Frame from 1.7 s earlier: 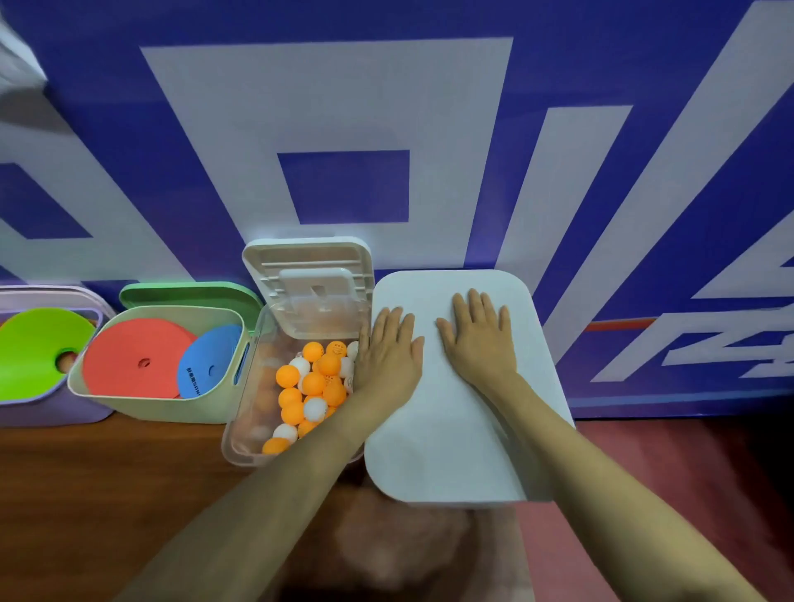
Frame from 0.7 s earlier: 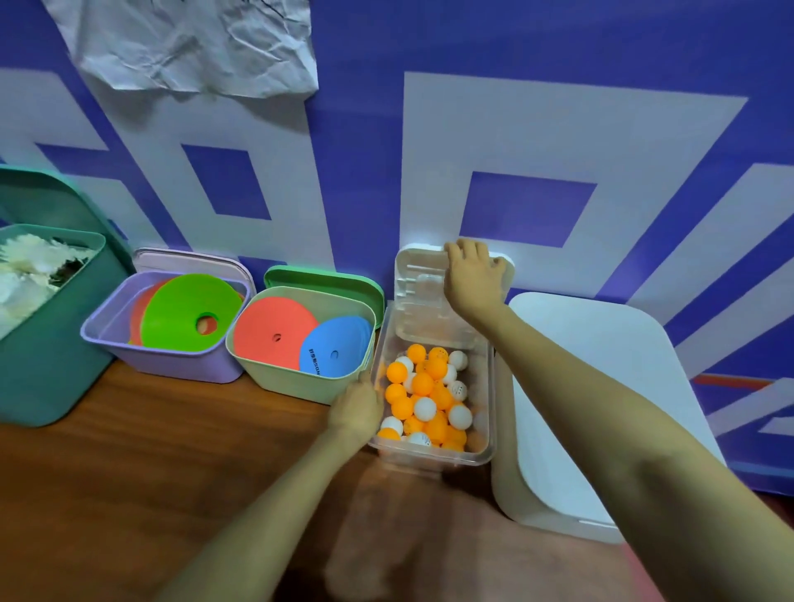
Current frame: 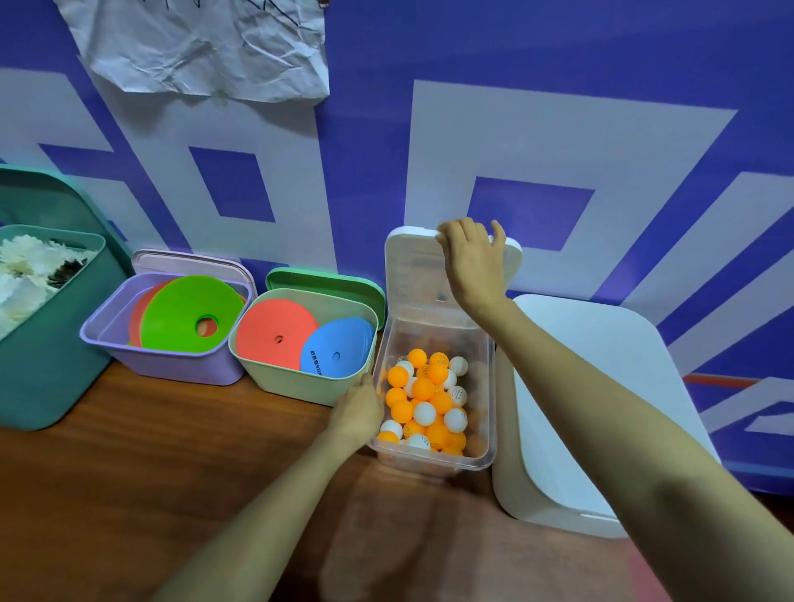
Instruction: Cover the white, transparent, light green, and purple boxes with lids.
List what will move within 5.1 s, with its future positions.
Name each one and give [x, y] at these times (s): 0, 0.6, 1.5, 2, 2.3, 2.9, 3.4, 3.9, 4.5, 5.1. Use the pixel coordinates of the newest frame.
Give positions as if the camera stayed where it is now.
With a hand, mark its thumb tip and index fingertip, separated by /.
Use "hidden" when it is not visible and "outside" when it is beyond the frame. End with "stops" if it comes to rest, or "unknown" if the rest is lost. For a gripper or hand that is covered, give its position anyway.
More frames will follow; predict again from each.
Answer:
white lid with handle: [444, 276] [434, 356] [432, 380] [440, 371] [436, 371] [450, 367] stops
light green lid: [328, 285] [328, 285] [328, 285] [328, 285] [328, 285] [309, 282] [323, 296] [316, 300] [317, 327] [313, 326]
left hand: [372, 390]/[369, 384] [368, 361]/[367, 363] [368, 417]/[375, 381] [383, 389]/[383, 356] [382, 387]/[381, 357] [286, 360]/[292, 346] [276, 366]/[284, 370] [280, 368]/[292, 373] [254, 347]/[236, 330] [253, 347]/[236, 336]
right hand: [446, 237]/[443, 226] [418, 410]/[413, 387] [429, 396]/[454, 368] [428, 368]/[440, 339] [424, 369]/[438, 339] [329, 293]/[330, 274] [341, 295]/[337, 286] [338, 302]/[324, 294] [315, 363]/[306, 341] [291, 371]/[312, 316]

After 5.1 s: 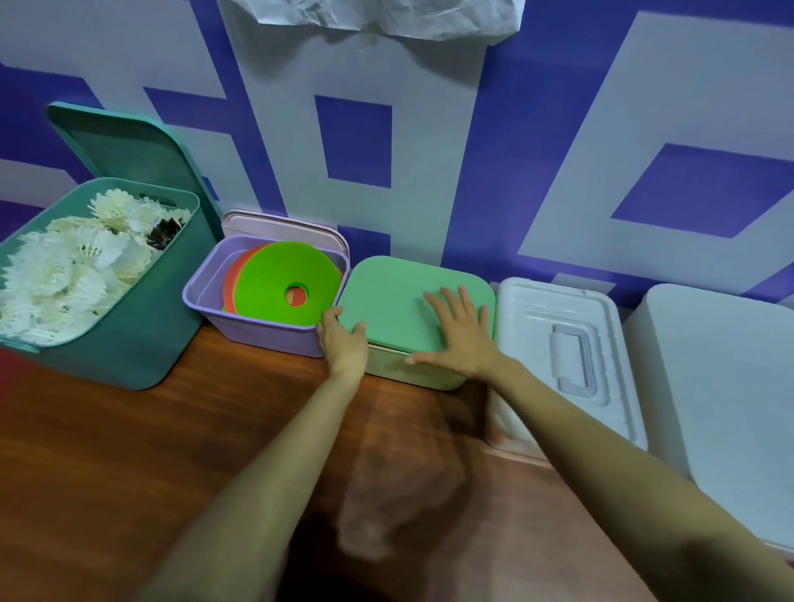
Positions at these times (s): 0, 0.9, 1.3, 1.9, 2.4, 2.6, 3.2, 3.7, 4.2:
light green lid: [416, 304] [415, 312] [415, 312] [416, 308] [423, 304] [426, 311] [418, 307] [397, 285] [397, 285]
pale purple lid: [285, 231] [285, 231] [285, 231] [285, 231] [285, 231] [285, 231] [285, 231] [275, 228] [259, 231]
left hand: [361, 325]/[341, 311] [367, 337]/[349, 317] [351, 324]/[334, 323] [354, 331]/[348, 323] [363, 328]/[361, 324] [361, 330]/[367, 326] [355, 326]/[355, 330] [269, 329]/[266, 322] [247, 327]/[240, 316]
right hand: [407, 354]/[424, 295] [412, 318]/[436, 273] [383, 319]/[402, 276] [352, 302]/[360, 273] [360, 304]/[371, 275] [378, 326]/[388, 298] [373, 321]/[385, 298] [313, 232]/[312, 219] [302, 233]/[296, 224]

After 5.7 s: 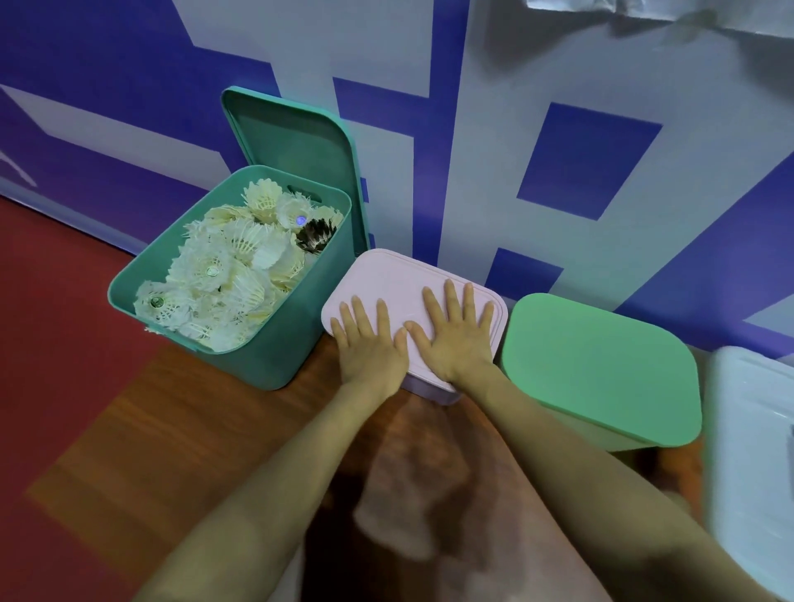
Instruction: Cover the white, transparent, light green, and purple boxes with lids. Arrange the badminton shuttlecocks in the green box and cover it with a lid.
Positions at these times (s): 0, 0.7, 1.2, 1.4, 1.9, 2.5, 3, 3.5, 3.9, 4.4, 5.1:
large teal lid: [298, 151] [298, 151] [298, 151] [286, 143] [293, 152] [272, 117] [227, 191] [243, 257] [253, 262] [249, 238] [212, 175]
left hand: [400, 324]/[375, 296] [370, 309]/[366, 294] [246, 243]/[257, 227] [245, 234]/[252, 213] [256, 246]/[272, 236] [250, 232]/[253, 242] [136, 171]/[99, 171] [138, 319]/[101, 309] [134, 315]/[107, 304] [121, 255]/[91, 249] [143, 222]/[169, 225]
right hand: [412, 321]/[430, 283] [408, 306]/[425, 286] [322, 182]/[321, 153] [319, 159]/[302, 123] [327, 120]/[317, 104] [283, 27]/[272, 9] [165, 235]/[165, 200] [292, 243]/[318, 218] [304, 243]/[323, 216] [200, 224]/[217, 209] [251, 200]/[216, 177]

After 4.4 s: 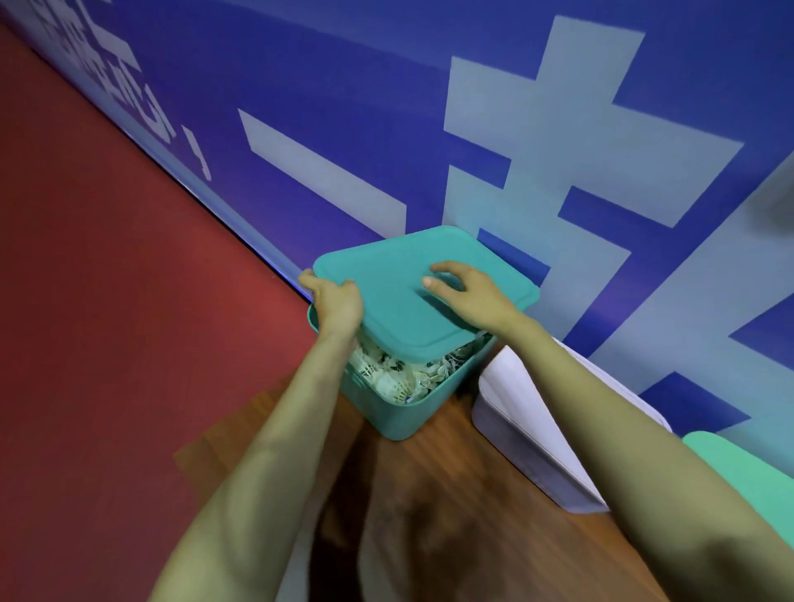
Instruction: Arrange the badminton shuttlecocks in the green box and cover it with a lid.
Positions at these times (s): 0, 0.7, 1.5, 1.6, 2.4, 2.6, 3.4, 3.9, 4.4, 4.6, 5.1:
large teal lid: [424, 290] [430, 237] [439, 213] [437, 217] [425, 249] [424, 246] [421, 240] [421, 238] stops
white shuttlecock: hidden hidden hidden hidden hidden hidden hidden [452, 338] [440, 305] [422, 313] [418, 369]
left hand: [346, 286]/[323, 274] [386, 269]/[398, 274] [392, 329]/[407, 316] [395, 332]/[407, 316] [369, 352]/[399, 302] [372, 322]/[390, 306] [402, 332]/[397, 315] [470, 342]/[451, 311] [423, 290]/[418, 286] [407, 295]/[406, 296] [404, 361]/[397, 365]
right hand: [423, 280]/[428, 267] [492, 279]/[469, 253] [500, 254]/[487, 232] [499, 259]/[485, 235] [482, 292]/[459, 268] [484, 291]/[461, 267] [487, 285]/[460, 261] [490, 280]/[467, 255] stops

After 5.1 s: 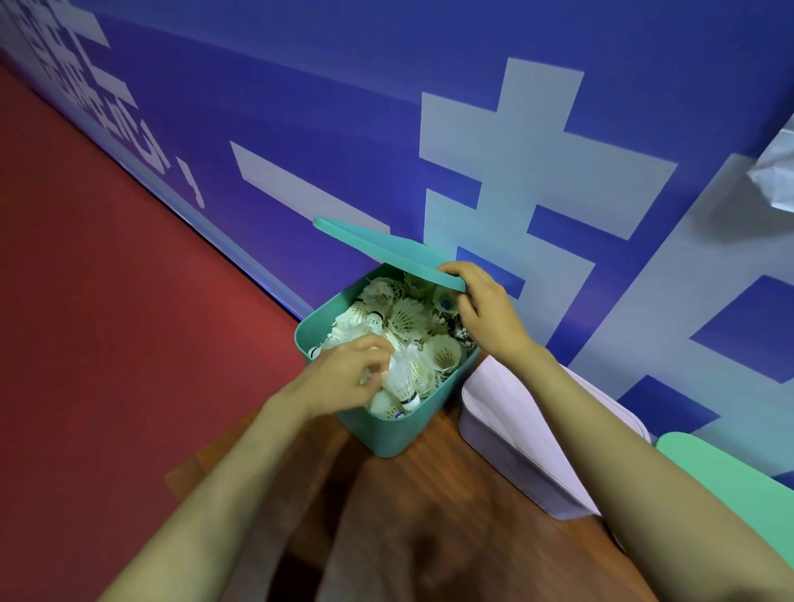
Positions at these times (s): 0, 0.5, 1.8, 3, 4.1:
large teal lid: [397, 254] [400, 261] [403, 327] [402, 330] [404, 341]
left hand: [386, 372]/[379, 375] [382, 392]/[377, 396] [346, 345]/[305, 326] [306, 327]/[291, 315] [369, 269]/[356, 294]
right hand: [461, 291]/[440, 271] [454, 298]/[430, 276] [424, 319]/[432, 302] [397, 304]/[415, 282] [387, 276]/[404, 251]

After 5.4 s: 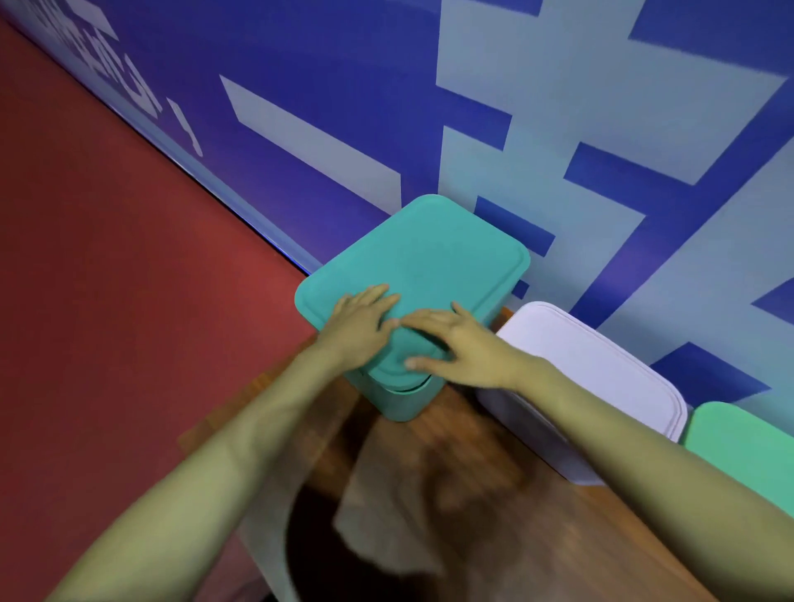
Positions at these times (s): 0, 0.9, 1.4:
left hand: [398, 314]/[396, 287] [330, 299]/[303, 291] [315, 280]/[317, 288]
right hand: [407, 365]/[399, 325] [405, 393]/[388, 359] [392, 387]/[382, 349]

